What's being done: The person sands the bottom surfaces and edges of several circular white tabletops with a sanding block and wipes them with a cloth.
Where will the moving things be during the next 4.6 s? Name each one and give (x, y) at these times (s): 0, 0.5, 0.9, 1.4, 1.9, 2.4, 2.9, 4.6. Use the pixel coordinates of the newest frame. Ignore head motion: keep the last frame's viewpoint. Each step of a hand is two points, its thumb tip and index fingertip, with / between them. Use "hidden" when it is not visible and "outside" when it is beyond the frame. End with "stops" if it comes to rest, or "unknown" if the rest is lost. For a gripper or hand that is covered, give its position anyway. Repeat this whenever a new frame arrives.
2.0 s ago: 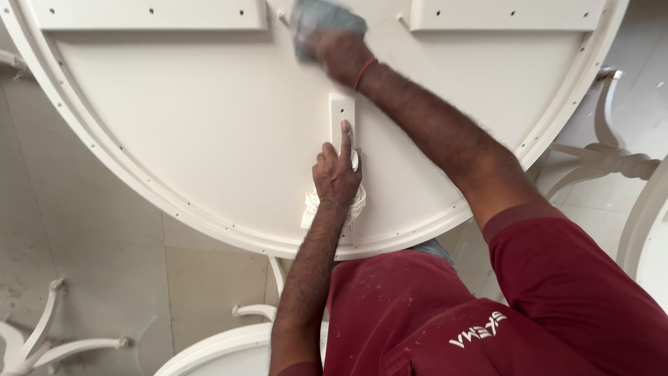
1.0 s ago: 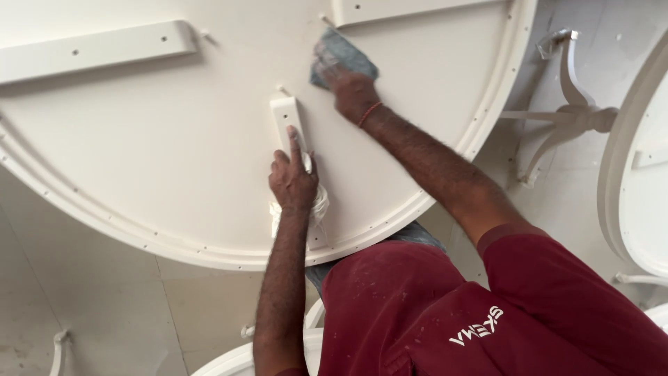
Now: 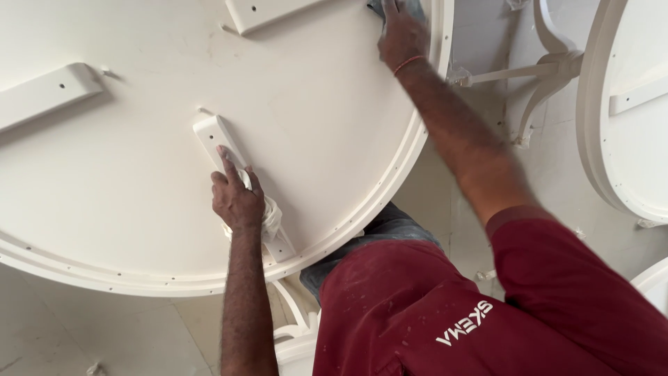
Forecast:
blue-gray sanding pad: (397, 10) (408, 27) (414, 74) (304, 133) (302, 98) (291, 115) (403, 27) hidden
right hand: (383, 38)/(378, 3) (399, 45)/(404, 8) (404, 79)/(414, 40) (313, 147)/(295, 141) (305, 118)/(291, 110) (299, 136)/(282, 133) (384, 59)/(381, 40) unknown

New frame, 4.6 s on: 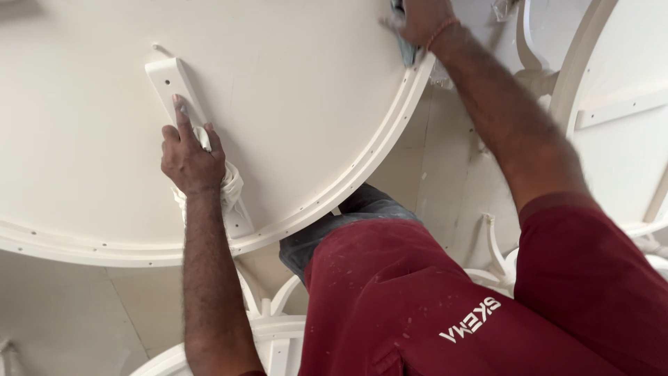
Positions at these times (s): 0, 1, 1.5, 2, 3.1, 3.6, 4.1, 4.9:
blue-gray sanding pad: hidden (390, 77) (390, 58) (382, 81) (446, 5) outside outside (414, 62)
crumpled white cloth: (214, 188) (207, 186) (230, 226) (370, 213) (379, 200) (377, 201) (379, 201) (357, 205)
left hand: (205, 127)/(174, 96) (208, 126)/(173, 97) (231, 185)/(221, 162) (356, 193)/(342, 174) (363, 182)/(352, 166) (363, 183)/(352, 166) (365, 181)/(353, 163) (368, 185)/(358, 161)

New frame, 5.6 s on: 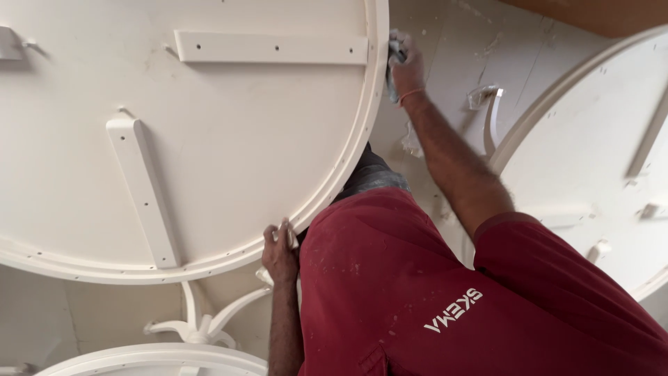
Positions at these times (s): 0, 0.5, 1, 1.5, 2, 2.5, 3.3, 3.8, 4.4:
blue-gray sanding pad: (395, 65) (374, 114) (355, 159) (338, 198) (379, 136) (381, 38) (368, 30) (371, 30) (261, 32)
crumpled white cloth: (277, 259) (291, 250) (290, 257) (282, 260) (281, 276) (284, 273) (303, 263) (299, 260) (295, 265)
left hand: (292, 242)/(284, 221) (292, 223)/(287, 204) (293, 232)/(290, 210) (291, 236)/(289, 213) (271, 259)/(259, 240) (268, 255)/(257, 239) (281, 249)/(261, 231) (278, 247)/(263, 230) (274, 247)/(264, 229)

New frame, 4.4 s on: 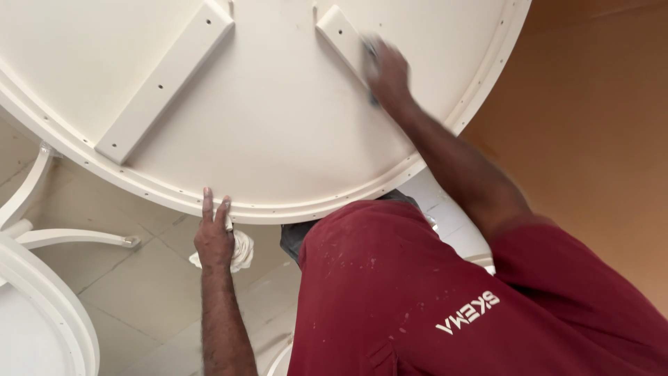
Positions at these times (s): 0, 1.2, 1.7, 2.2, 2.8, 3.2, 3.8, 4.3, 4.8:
blue-gray sanding pad: (371, 65) (348, 51) (330, 20) (332, 22) (360, 29) (393, 68) (437, 125) (328, 18) (420, 122)
crumpled white cloth: (230, 250) (229, 250) (228, 249) (228, 249) (231, 250) (232, 250) (229, 251) (276, 251) (367, 231)
left hand: (222, 220)/(229, 197) (222, 219)/(229, 196) (221, 222)/(229, 197) (219, 221)/(227, 196) (224, 220)/(230, 198) (223, 219)/(230, 196) (222, 221)/(229, 197) (268, 229)/(267, 198) (344, 211)/(329, 188)
right hand: (373, 62)/(373, 49) (342, 45)/(322, 21) (340, 25)/(328, 17) (331, 26)/(323, 19) (346, 59)/(345, 58) (387, 96)/(387, 98) (421, 152)/(418, 152) (337, 33)/(331, 32) (427, 151)/(416, 150)

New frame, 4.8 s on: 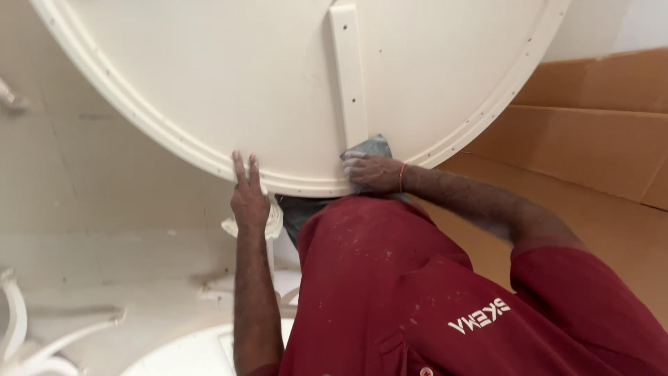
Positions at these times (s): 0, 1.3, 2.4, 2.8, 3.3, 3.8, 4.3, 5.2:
blue-gray sanding pad: (366, 155) (365, 51) (373, 160) (402, 155) (383, 154) (425, 111) (399, 146) (466, 121)
crumpled white cloth: (261, 217) (266, 209) (271, 219) (272, 223) (274, 217) stops
left hand: (252, 187)/(251, 154) (257, 186)/(255, 151) (262, 189)/(260, 154) (261, 188)/(258, 154) (262, 189)/(260, 154) (262, 186)/(262, 153) (268, 188)/(265, 156) (274, 189)/(267, 155)
right hand: (358, 182)/(349, 176) (342, 68)/(335, 34) (367, 188)/(347, 180) (387, 181)/(372, 173) (378, 186)/(360, 181) (416, 140)/(397, 132) (389, 169)/(379, 169) (454, 148)/(447, 146)

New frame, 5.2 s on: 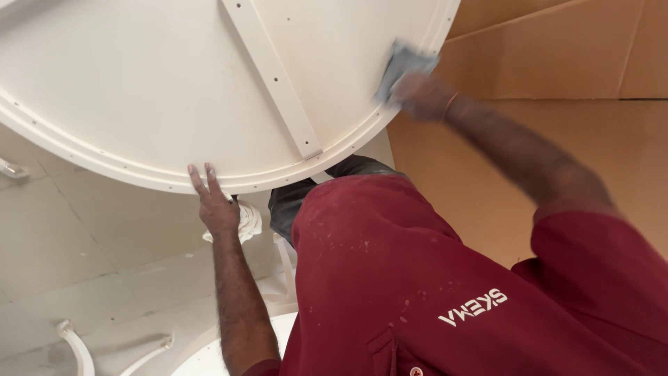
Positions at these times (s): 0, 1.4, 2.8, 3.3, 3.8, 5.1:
blue-gray sanding pad: (404, 71) (348, 168) hidden outside hidden hidden
crumpled white cloth: (239, 221) (230, 174) (280, 106) (275, 110) (279, 105) (280, 97)
left hand: (232, 195)/(209, 164) (245, 137)/(223, 99) (284, 64)/(239, 28) (283, 56)/(234, 18) (284, 57)/(238, 19) (284, 51)/(236, 13)
right hand: (400, 104)/(393, 104) (363, 154)/(371, 147) unknown

